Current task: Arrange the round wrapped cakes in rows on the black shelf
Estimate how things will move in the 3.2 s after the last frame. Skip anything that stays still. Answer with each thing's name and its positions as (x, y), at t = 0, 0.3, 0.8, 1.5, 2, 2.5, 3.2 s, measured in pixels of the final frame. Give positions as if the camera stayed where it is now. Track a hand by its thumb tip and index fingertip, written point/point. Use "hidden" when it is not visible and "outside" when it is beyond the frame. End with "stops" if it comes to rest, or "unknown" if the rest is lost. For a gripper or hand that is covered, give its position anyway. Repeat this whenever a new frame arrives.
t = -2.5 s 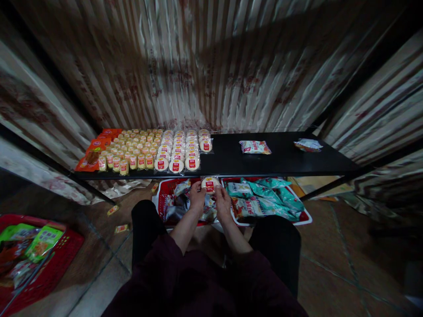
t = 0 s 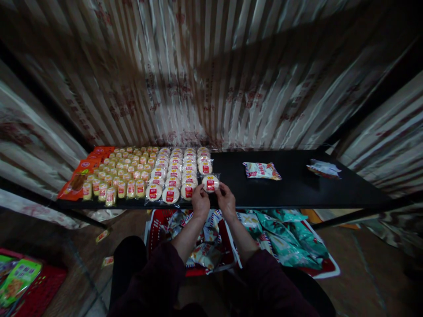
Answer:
round wrapped cake with red label: (210, 183) (210, 180) (209, 174) (207, 172) (207, 172) (206, 173) (204, 176)
left hand: (205, 192)/(205, 185) (206, 190)/(207, 182) (210, 186)/(209, 177) (210, 184)/(206, 175) (211, 181)/(206, 176) (211, 185)/(209, 177) (207, 245)/(215, 236)
right hand: (216, 188)/(217, 183) (217, 184)/(217, 180) (215, 179)/(215, 175) (213, 178)/(213, 174) (213, 178)/(215, 173) (212, 179)/(214, 173) (212, 213)/(208, 208)

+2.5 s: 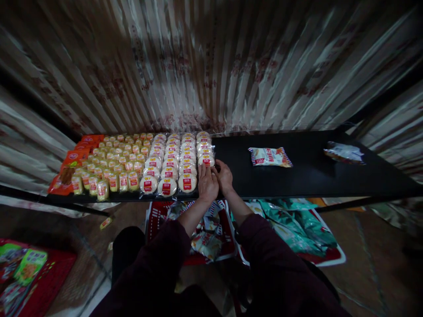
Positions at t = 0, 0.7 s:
left hand: (212, 175)/(210, 166) (207, 239)/(215, 230)
right hand: (213, 168)/(215, 162) (213, 207)/(208, 200)

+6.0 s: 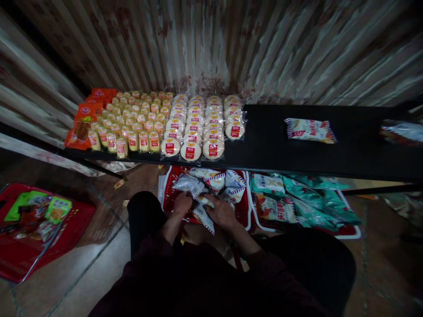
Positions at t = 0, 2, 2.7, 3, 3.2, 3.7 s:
white snack packet with striped ends: (189, 185) (171, 183) stops
white snack packet with striped ends: (204, 216) (236, 199) stops
right hand: (207, 206)/(205, 196) (240, 203)/(234, 195) (245, 206)/(239, 202) (252, 201)/(248, 197) (243, 200)/(239, 197) (236, 195)/(233, 184)

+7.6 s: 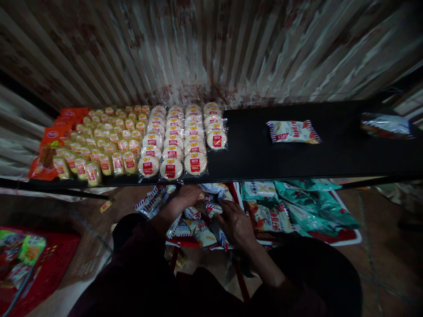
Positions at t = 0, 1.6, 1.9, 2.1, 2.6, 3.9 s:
white snack packet with striped ends: (212, 208) (221, 196) (221, 196) (221, 196) (221, 196) hidden

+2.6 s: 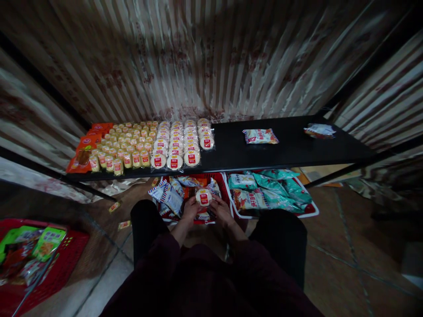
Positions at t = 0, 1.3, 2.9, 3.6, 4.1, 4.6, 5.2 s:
round wrapped cake with red label: (204, 197) (207, 191) (210, 191) (212, 181) (213, 175) (214, 166) (214, 160)
left hand: (203, 201)/(200, 197) (207, 198)/(203, 192) (207, 197)/(202, 189) (206, 186)/(205, 178) (205, 180)/(206, 174) (206, 176)/(210, 169) (208, 173)/(212, 164)

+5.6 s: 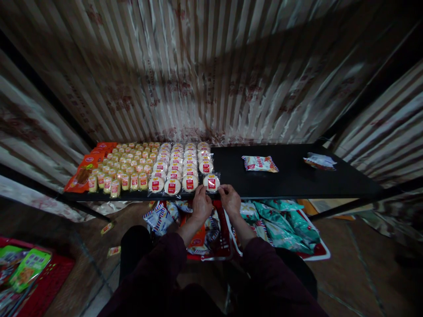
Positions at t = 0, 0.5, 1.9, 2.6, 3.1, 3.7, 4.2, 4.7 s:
left hand: (207, 198)/(209, 186) (208, 196)/(210, 184) (208, 192)/(210, 183) (208, 195)/(213, 187) (201, 191)/(204, 184) (196, 188)/(196, 180) (194, 179)/(194, 170) (197, 168)/(195, 159)
right hand: (220, 188)/(220, 189) (219, 183)/(218, 185) (216, 181)/(216, 182) (217, 183)/(217, 180) (207, 183)/(203, 180) (201, 184)/(197, 180) (201, 180)/(198, 177) (202, 169)/(202, 162)

